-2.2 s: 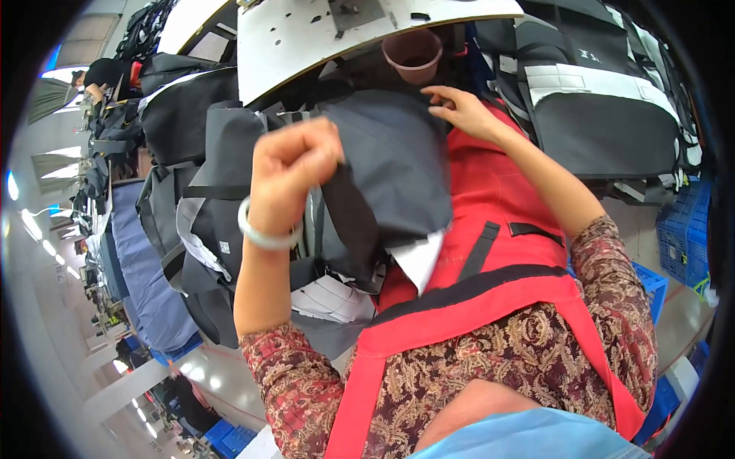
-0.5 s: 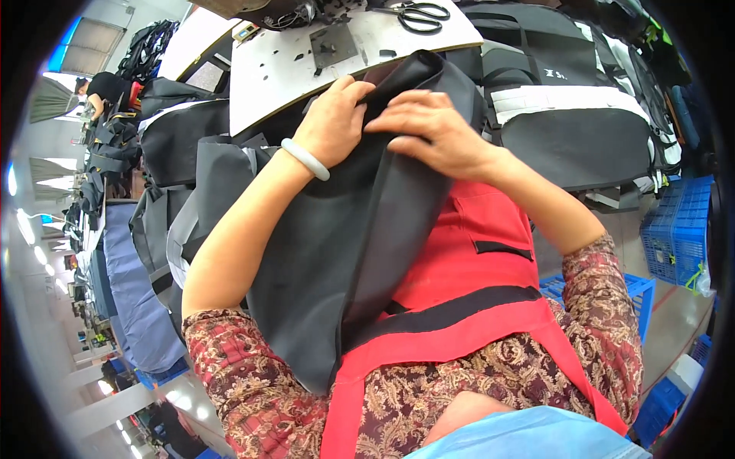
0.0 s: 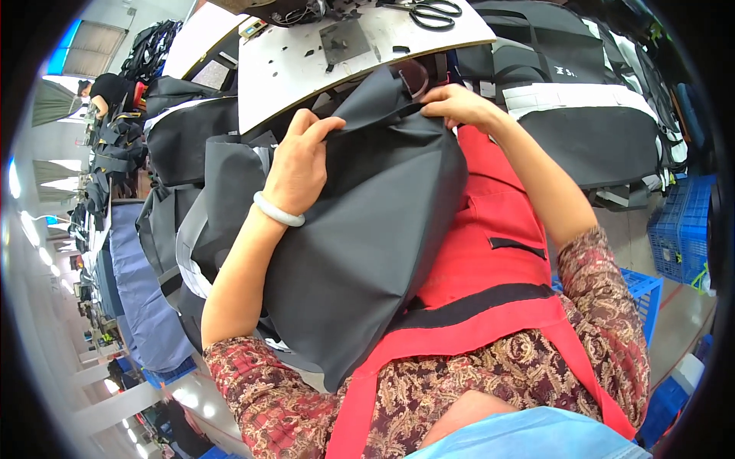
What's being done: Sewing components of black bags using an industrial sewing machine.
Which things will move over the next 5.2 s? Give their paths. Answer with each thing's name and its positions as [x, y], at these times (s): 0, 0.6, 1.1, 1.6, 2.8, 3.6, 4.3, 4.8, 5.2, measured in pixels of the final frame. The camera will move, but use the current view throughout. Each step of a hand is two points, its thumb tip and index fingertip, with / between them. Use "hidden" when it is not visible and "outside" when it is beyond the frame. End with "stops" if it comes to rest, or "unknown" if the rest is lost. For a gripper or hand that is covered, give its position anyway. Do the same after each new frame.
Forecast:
black bag assembly with white and grey stripes: [356, 218] [354, 201] [335, 187] [343, 169] [355, 163] [407, 270] [388, 262] [382, 252] [377, 260]
left hand: [320, 144]/[342, 125] [357, 69]/[361, 57] [336, 73]/[332, 68] [344, 42]/[341, 39] [336, 29]/[333, 26] [455, 199]/[472, 190] [333, 296]/[332, 290] [369, 113]/[380, 134] [380, 195]/[336, 174]
right hand: [425, 113]/[418, 102] [443, 77]/[417, 46] [386, 61]/[381, 56] [371, 28]/[372, 34] [369, 16]/[369, 17] [482, 187]/[446, 157] [516, 138]/[506, 126] [528, 91]/[513, 64] [381, 136]/[375, 127]

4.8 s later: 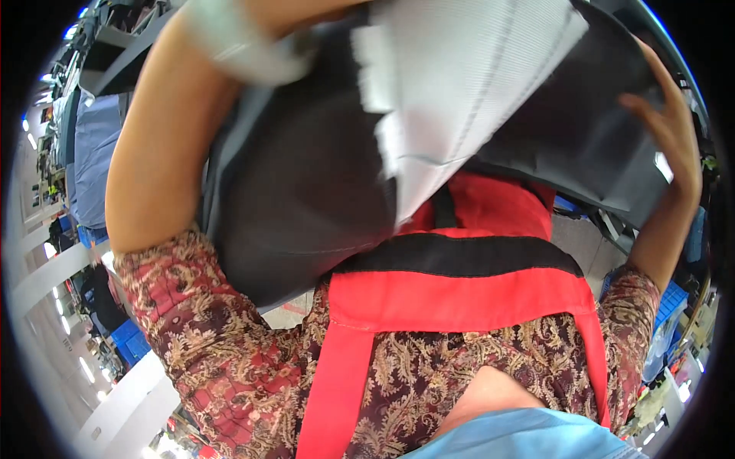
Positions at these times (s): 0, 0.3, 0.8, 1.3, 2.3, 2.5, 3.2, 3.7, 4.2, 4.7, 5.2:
black bag assembly with white and grey stripes: [413, 126] [416, 127] [415, 118] [381, 144] [405, 73] [417, 70] [457, 46] [437, 26] [433, 16] [484, 109] [497, 114]
right hand: [630, 82]/[628, 55] [496, 2]/outside [438, 3]/outside [602, 184]/[606, 151] [503, 20]/[504, 22] [511, 9]/[512, 13] outside outside outside [543, 163]/[523, 103] [538, 210]/[528, 163]

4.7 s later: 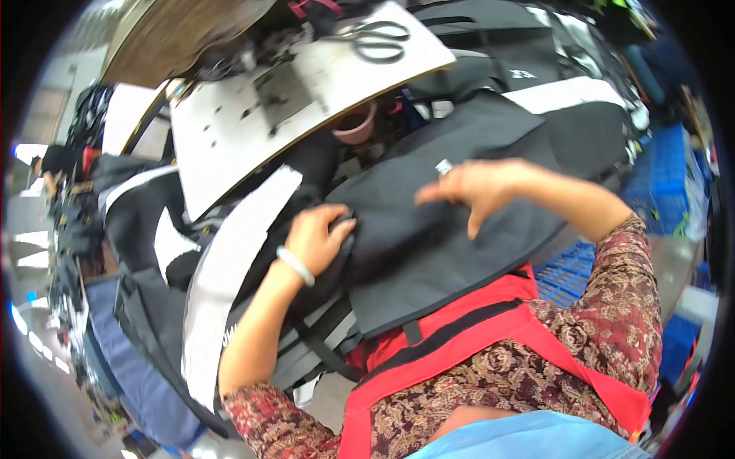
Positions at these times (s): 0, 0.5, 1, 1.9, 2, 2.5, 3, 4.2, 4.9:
black bag assembly with white and grey stripes: [396, 235] [428, 226] [498, 191] [559, 149] [562, 147] [552, 162] [552, 161] [507, 158] [549, 131]
black bag assembly with white and grey stripes: hidden hidden [256, 288] [256, 288] [256, 288] [256, 288] [256, 288] [256, 288] [262, 310]
left hand: [344, 220]/[341, 211] [345, 212]/[336, 204] [387, 181]/[386, 177] [526, 193]/[516, 189] [537, 210]/[526, 201] [502, 222]/[494, 219] [509, 221]/[498, 215] [486, 212]/[490, 194] [221, 364]/[209, 362]
right hand: [472, 228]/[424, 193] [501, 251]/[465, 230] [501, 138]/[474, 131] [578, 142]/[578, 133] [561, 136]/[580, 127] [612, 192]/[605, 188] [600, 199]/[601, 196] [535, 126]/[545, 115] [393, 210]/[379, 202]

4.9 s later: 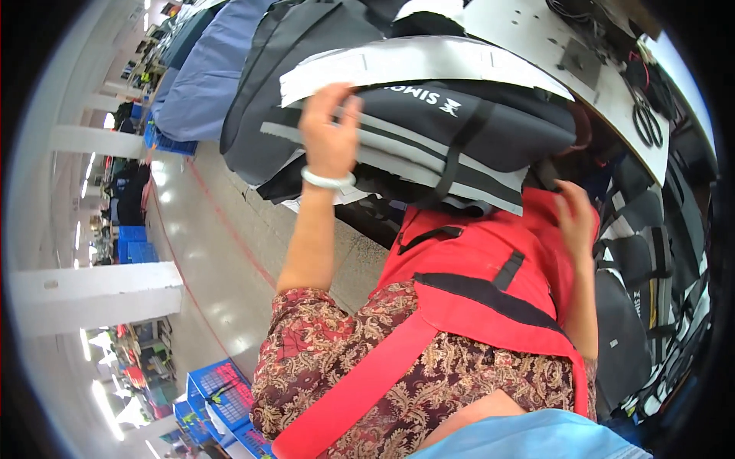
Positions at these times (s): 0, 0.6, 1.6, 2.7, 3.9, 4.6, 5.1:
black bag assembly with white and grey stripes: [431, 120] [427, 110] [547, 193] [531, 129] [530, 127] [544, 182] [552, 197]
left hand: [357, 100]/[350, 87] [354, 133]/[345, 114] [550, 200]/[552, 207] [588, 59]/[586, 59] [573, 22]/[573, 22] [506, 103]/[515, 87] [523, 113]/[519, 110]
right hand: [559, 198]/[559, 183] [524, 116]/[515, 85] [612, 248]/[636, 216] [600, 75]/[601, 75] [634, 68]/[634, 62] unknown

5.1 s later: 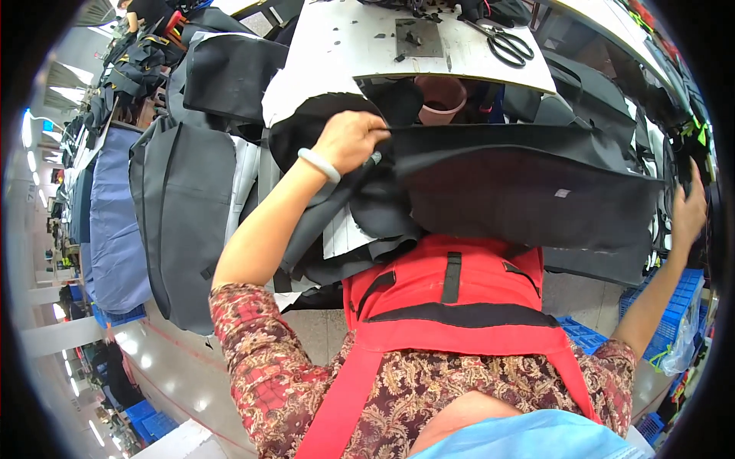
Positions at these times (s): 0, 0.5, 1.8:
black bag assembly with white and grey stripes: [459, 184] [405, 179] [429, 157]
left hand: [386, 135]/[382, 133] [461, 274]/[452, 272] [405, 63]/[405, 44]
right hand: [687, 185]/[694, 160] [394, 149]/[366, 125] [429, 109]/[427, 103]

